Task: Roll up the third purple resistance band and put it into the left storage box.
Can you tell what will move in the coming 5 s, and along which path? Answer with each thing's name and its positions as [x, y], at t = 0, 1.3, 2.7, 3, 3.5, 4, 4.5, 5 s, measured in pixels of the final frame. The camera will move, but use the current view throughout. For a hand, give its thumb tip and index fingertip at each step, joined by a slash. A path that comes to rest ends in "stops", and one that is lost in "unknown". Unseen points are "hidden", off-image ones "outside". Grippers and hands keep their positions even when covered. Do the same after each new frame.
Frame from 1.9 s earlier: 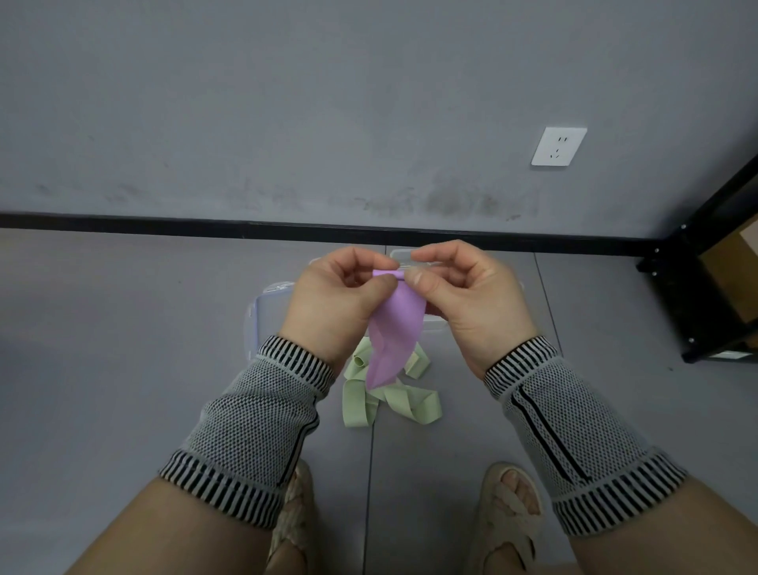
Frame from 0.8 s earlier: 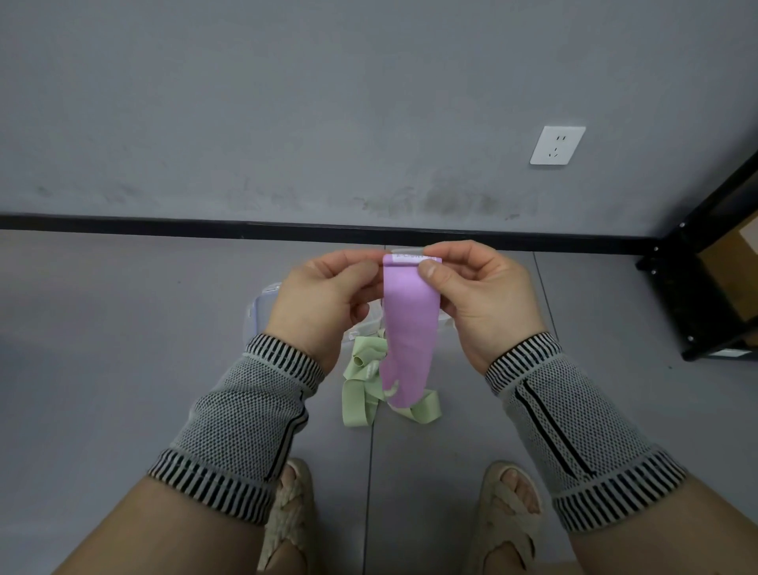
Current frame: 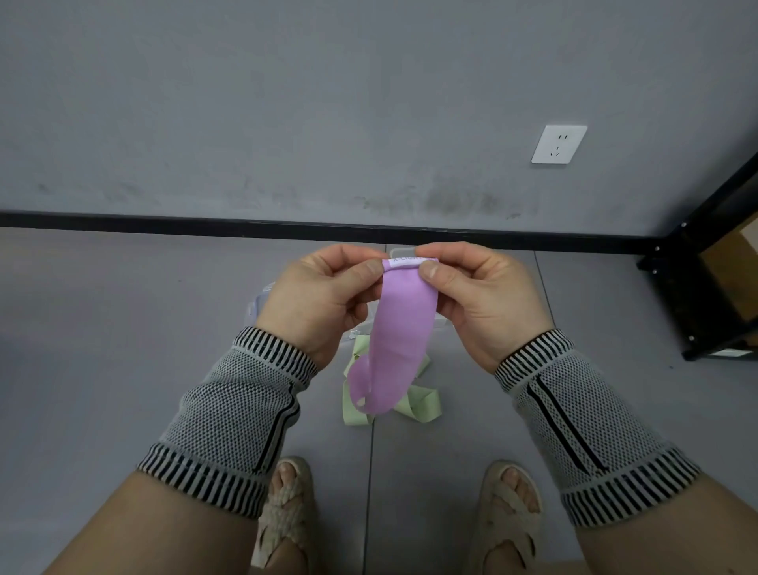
purple resistance band: [400, 330] [396, 321] [410, 311] [405, 321] [395, 317] [404, 310] [407, 310] [410, 314]
left hand: [382, 264]/[386, 264] [388, 276]/[392, 266] [390, 285]/[401, 276] [391, 283]/[395, 273] [386, 279]/[381, 269] [388, 278]/[384, 266] [378, 261]/[395, 252] [378, 264]/[384, 260]
right hand: [418, 270]/[414, 257] [407, 277]/[405, 270] [421, 273]/[420, 265] [416, 276]/[417, 265] [409, 271]/[408, 265] [410, 275]/[415, 261] [421, 262]/[417, 249] [420, 260]/[412, 253]

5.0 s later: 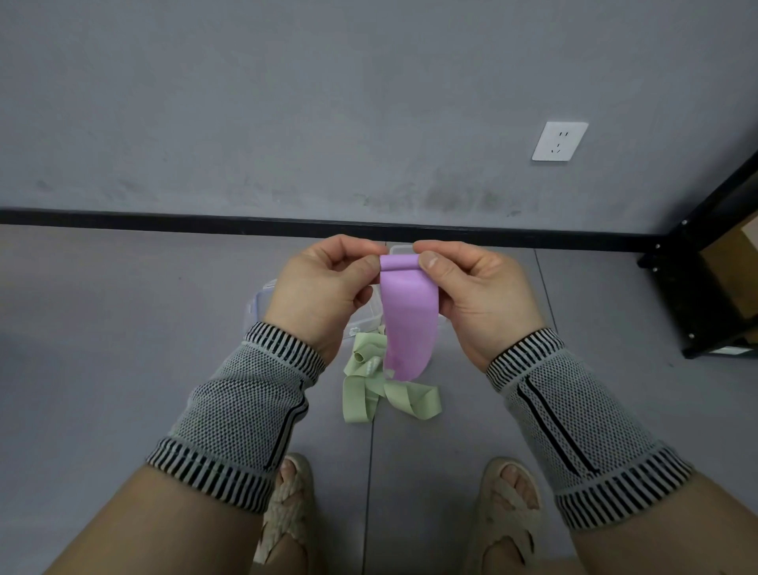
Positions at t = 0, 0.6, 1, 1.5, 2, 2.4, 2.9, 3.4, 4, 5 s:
purple resistance band: [410, 311] [412, 310] [412, 310] [413, 304] [407, 302] [403, 307] [402, 310] [393, 306] [393, 302] [417, 259]
left hand: [378, 260]/[384, 256] [388, 265]/[391, 260] [391, 267]/[393, 260] [391, 267]/[393, 257] [389, 276]/[390, 256] [391, 274]/[393, 261] [391, 272]/[386, 258] [386, 263]/[385, 273] [387, 273]/[387, 259] [358, 285]/[392, 249]
right hand: [420, 256]/[412, 249] [415, 264]/[413, 250] [410, 273]/[412, 262] [415, 274]/[413, 256] [415, 268]/[411, 257] [408, 273]/[406, 262] [406, 279]/[407, 272] [407, 285]/[414, 268] [406, 274]/[411, 265] [444, 246]/[436, 237]

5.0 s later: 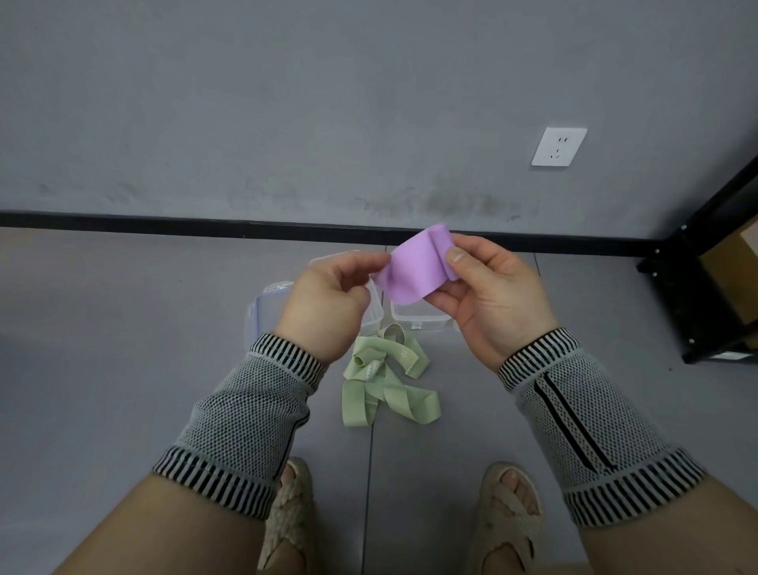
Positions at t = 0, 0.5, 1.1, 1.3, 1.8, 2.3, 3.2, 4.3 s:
purple resistance band: [417, 264] [430, 271] [417, 267] [418, 267] [425, 267] [406, 261] [400, 292] [404, 306]
left hand: [358, 290]/[391, 255] [401, 301]/[413, 273] [373, 264]/[354, 275] [376, 261]/[366, 274] [400, 296]/[385, 283] [347, 264]/[341, 265] [386, 279]/[390, 266] [392, 275]/[394, 257]
right hand: [443, 251]/[435, 242] [458, 247]/[451, 243] [454, 245]/[451, 250] [457, 247]/[453, 249] [465, 249]/[463, 252] [460, 246]/[458, 249] [401, 285]/[412, 263] [413, 261]/[419, 270]

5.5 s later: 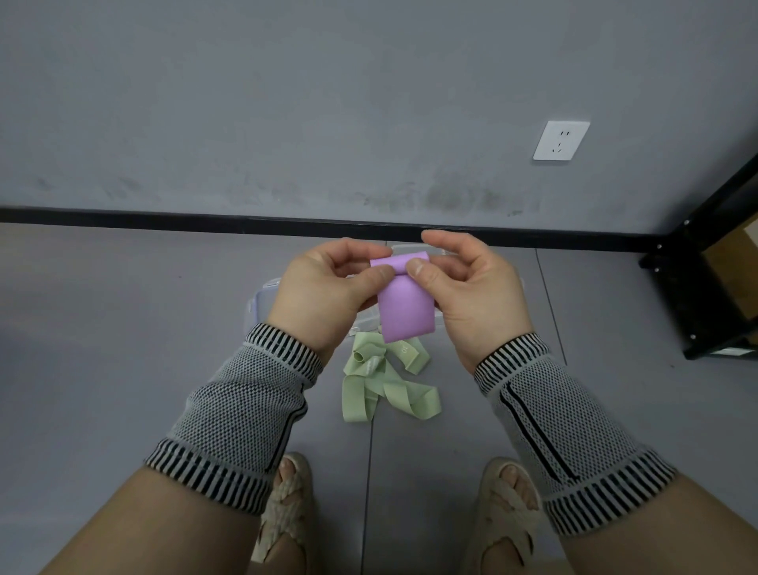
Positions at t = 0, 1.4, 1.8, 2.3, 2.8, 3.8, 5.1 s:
purple resistance band: [405, 298] [404, 289] [399, 285] [398, 283] [399, 268] [394, 283] [399, 275]
left hand: [390, 269]/[391, 256] [388, 263]/[393, 254] [386, 273]/[391, 254] [386, 264]/[390, 254] [390, 258]/[380, 238] [391, 274]/[387, 254] [380, 257]/[383, 261]
right hand: [407, 264]/[415, 239] [411, 268]/[414, 248] [408, 270]/[410, 248] [409, 270]/[411, 252] [404, 276]/[415, 262] [378, 311]/[387, 240] [409, 274]/[409, 256]

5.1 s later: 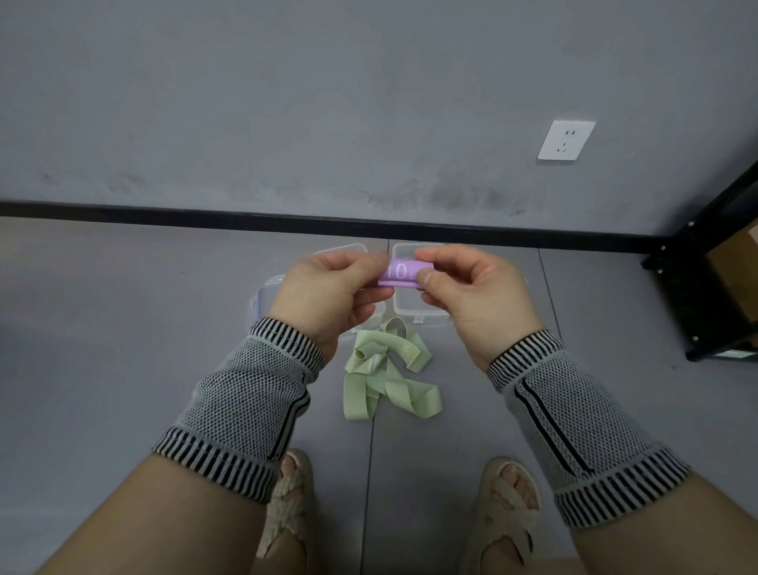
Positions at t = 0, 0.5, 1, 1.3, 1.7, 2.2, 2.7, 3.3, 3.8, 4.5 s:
purple resistance band: [404, 273] [405, 269] [385, 256] [351, 249] [338, 273] [339, 282] [330, 285] stops
left hand: [385, 254]/[388, 258] [381, 261]/[385, 257] [360, 250]/[361, 246] [332, 244]/[332, 244] [326, 275]/[327, 271] [317, 282]/[313, 270] [318, 290]/[312, 276] stops
right hand: [414, 272]/[414, 253] [421, 266]/[425, 255] [397, 248]/[401, 240] [364, 245]/[365, 242] [346, 269]/[347, 266] [345, 281]/[345, 278] [334, 283]/[334, 286] [334, 280]/[338, 282] stops

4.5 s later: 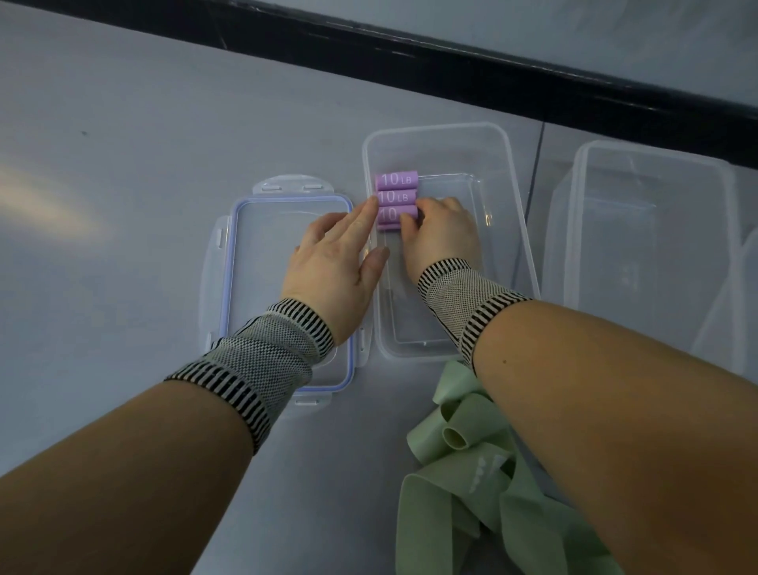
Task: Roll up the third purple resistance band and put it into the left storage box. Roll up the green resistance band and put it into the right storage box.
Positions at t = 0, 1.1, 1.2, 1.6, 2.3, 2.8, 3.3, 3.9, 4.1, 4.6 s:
left hand: [386, 245]/[368, 193] [387, 247]/[369, 193] [388, 246]/[369, 193] [386, 247]/[368, 194] [385, 246]/[368, 194] [388, 244]/[368, 194] [428, 274]/[400, 201] [551, 490]/[523, 370] [520, 544]/[504, 451] [547, 533]/[548, 457]
right hand: [407, 209]/[413, 209] [404, 210]/[413, 210] [402, 213]/[412, 210] [382, 222]/[422, 188] [390, 220]/[411, 189] [398, 213]/[414, 195] [425, 229]/[458, 177] [677, 494]/[716, 377] [656, 538]/[673, 466] [600, 499]/[620, 513]

